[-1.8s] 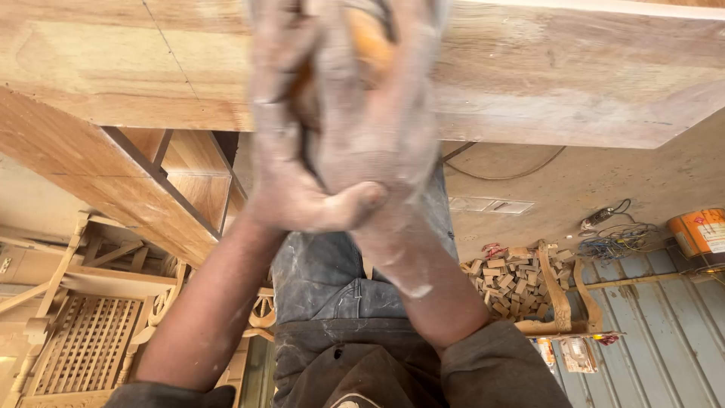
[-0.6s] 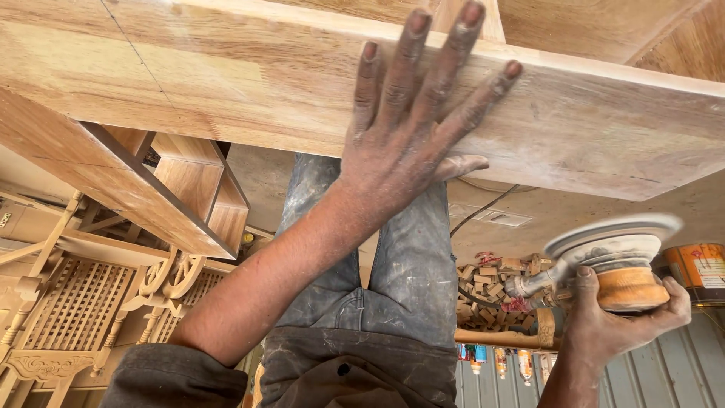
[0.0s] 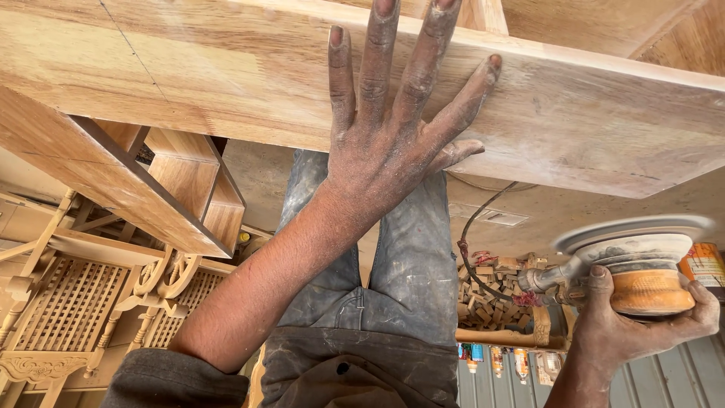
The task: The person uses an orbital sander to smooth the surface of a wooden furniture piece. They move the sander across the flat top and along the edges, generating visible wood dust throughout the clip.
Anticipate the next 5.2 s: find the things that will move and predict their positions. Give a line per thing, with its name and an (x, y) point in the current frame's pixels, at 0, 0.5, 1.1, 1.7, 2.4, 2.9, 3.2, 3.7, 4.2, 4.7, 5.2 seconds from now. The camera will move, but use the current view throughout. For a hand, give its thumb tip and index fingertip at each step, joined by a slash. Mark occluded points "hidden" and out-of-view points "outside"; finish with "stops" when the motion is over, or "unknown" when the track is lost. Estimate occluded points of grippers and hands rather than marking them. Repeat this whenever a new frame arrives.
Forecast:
orange orbital sander with air hose: (638, 266) (632, 257) (637, 267) (583, 137) (599, 114) (555, 100) (542, 81) (458, 77) (463, 95) (584, 125) (386, 123)
left hand: (451, 168)/(483, 87) (452, 164)/(481, 90) (423, 127)/(399, 130) (653, 402)/(616, 255) (683, 338)/(621, 197) (634, 332)/(551, 176) (636, 321)/(514, 175) (546, 312)/(371, 194) (540, 322)/(434, 166) (631, 350)/(595, 194) (437, 253)/(400, 178)
right hand: (600, 273)/(674, 289) (594, 268)/(666, 281) (586, 275)/(675, 296) (506, 222)/(601, 182) (531, 255)/(627, 184) (513, 250)/(596, 164) (510, 252)/(588, 158) (470, 230)/(532, 121) (485, 224)/(524, 118) (590, 239)/(602, 144) (406, 209)/(416, 133)

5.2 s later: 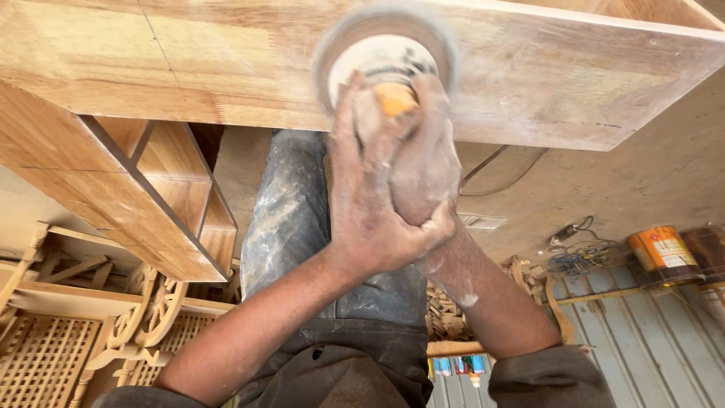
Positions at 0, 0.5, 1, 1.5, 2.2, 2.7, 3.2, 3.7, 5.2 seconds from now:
orange orbital sander with air hose: (390, 82) (598, 74) (338, 66) (623, 155) (352, 117) (352, 136) (350, 143) (376, 145) (426, 145)
left hand: (445, 200)/(412, 115) (614, 199)/(664, 93) (382, 186)/(301, 76) (634, 234)/(708, 178) (370, 216)/(331, 121) (364, 230)/(331, 140) (366, 242)/(330, 155) (388, 239)/(366, 157) (429, 239)/(422, 160)
right hand: (413, 161)/(413, 97) (599, 160)/(610, 104) (385, 145)/(358, 61) (619, 242)/(617, 194) (359, 168)/(387, 116) (335, 163)/(384, 129) (330, 169)/(377, 141) (354, 164)/(396, 143) (394, 161)/(439, 149)

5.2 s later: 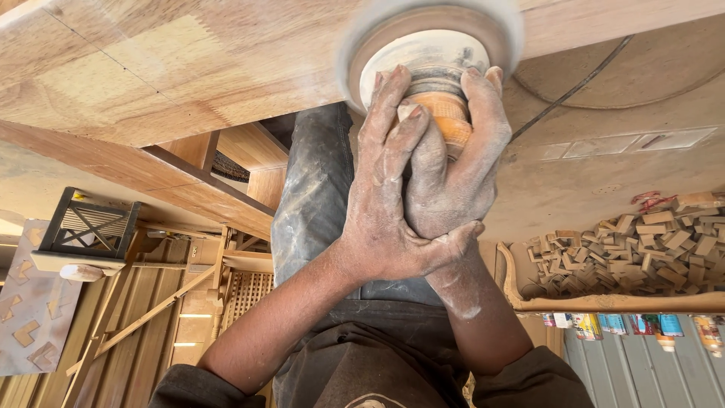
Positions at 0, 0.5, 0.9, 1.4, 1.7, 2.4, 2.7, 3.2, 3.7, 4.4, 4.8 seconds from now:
orange orbital sander with air hose: (433, 93) (462, 81) (511, 81) (574, 66) (633, 64) (683, 57) (683, 55) (649, 53) (629, 49) (381, 98) (312, 107)
left hand: (473, 220)/(413, 124) (512, 219)/(471, 111) (543, 223)/(533, 115) (612, 225)/(592, 97) (654, 223)/(671, 108) unknown
right hand: (400, 125)/(450, 96) (435, 107)/(474, 89) (552, 178)/(532, 111) (614, 193)/(606, 124) (660, 180)/(650, 129) (627, 171)/(672, 172) (653, 193)/(695, 176) (616, 190)/(663, 171) (610, 196)/(626, 153) (432, 212)/(457, 135) (305, 161)/(345, 105)

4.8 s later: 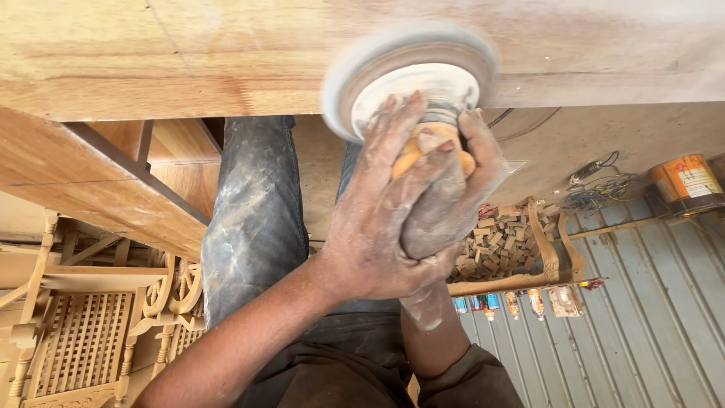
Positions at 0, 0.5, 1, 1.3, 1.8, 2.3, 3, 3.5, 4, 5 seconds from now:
orange orbital sander with air hose: (421, 119) (526, 116) (626, 123) (661, 127) (662, 125) (590, 113) (453, 103) (425, 112) (626, 117) (536, 32)
left hand: (463, 240)/(451, 155) (550, 238)/(588, 151) (660, 248)/outside (671, 227)/outside (679, 225)/outside (605, 233)/(655, 158) (491, 238)/(487, 145) (449, 228)/(433, 147) (648, 242)/(718, 155) (535, 204)/(509, 74)
right hand: (391, 175)/(480, 125) (550, 240)/(551, 147) (614, 228)/(597, 183) (639, 220)/(622, 194) (636, 218)/(623, 193) (568, 219)/(563, 194) (493, 188)/(491, 129) (381, 140)/(429, 131) (627, 206)/(609, 164) (413, 158)/(510, 67)

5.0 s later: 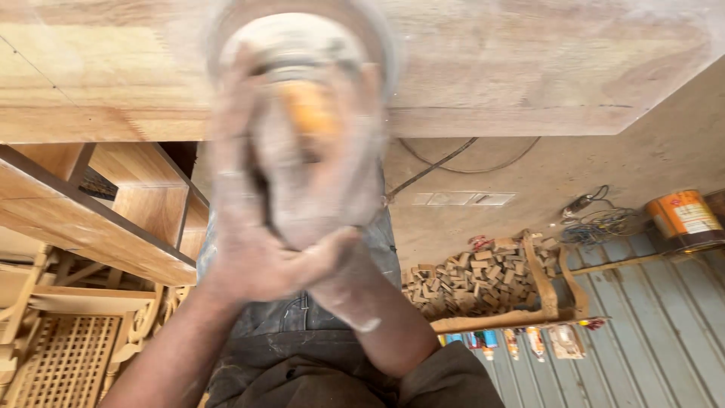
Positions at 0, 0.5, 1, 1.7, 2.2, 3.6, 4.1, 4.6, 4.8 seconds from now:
orange orbital sander with air hose: (304, 74) (669, 116) (205, 66) (600, 145) (672, 38) (451, 130) (635, 114) (460, 124) (288, 147)
left hand: (356, 222)/(236, 106) outside (285, 188)/(78, 47) (605, 255)/(698, 157) (640, 192)/outside (452, 244)/(431, 120) (644, 238)/(721, 141) (482, 257)/(480, 150) (345, 253)/(249, 161)
right hand: (237, 177)/(279, 101) outside (17, 205)/outside (639, 203)/(650, 143) (677, 144)/(670, 66) (390, 171)/(441, 130) (666, 206)/(660, 134) (491, 218)/(488, 161) (344, 218)/(327, 139)

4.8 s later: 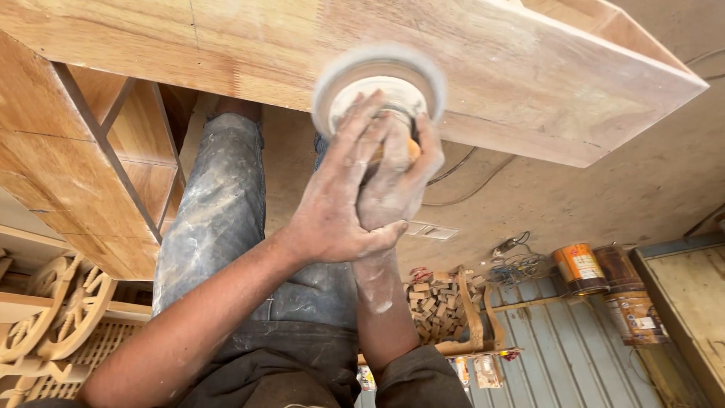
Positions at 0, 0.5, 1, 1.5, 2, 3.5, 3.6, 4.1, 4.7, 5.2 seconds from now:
orange orbital sander with air hose: (385, 122) (471, 136) (394, 144) (327, 138) (370, 146) (344, 138) (346, 138) (357, 144) (349, 152) (344, 161)
left hand: (407, 223)/(390, 118) (504, 231)/(480, 135) (420, 241)/(357, 143) (364, 243)/(285, 139) (422, 236)/(365, 137) (374, 194)/(347, 142) (378, 193)/(353, 140) (385, 204)/(361, 153) (380, 202)/(364, 144) (375, 206)/(364, 152)
right hand: (416, 191)/(404, 125) (491, 195)/(483, 145) (402, 191)/(416, 157) (329, 181)/(343, 146) (368, 197)/(381, 151) (328, 207)/(392, 155) (333, 206)/(403, 151) (350, 208)/(401, 166) (336, 205)/(387, 165) (323, 212)/(382, 168)

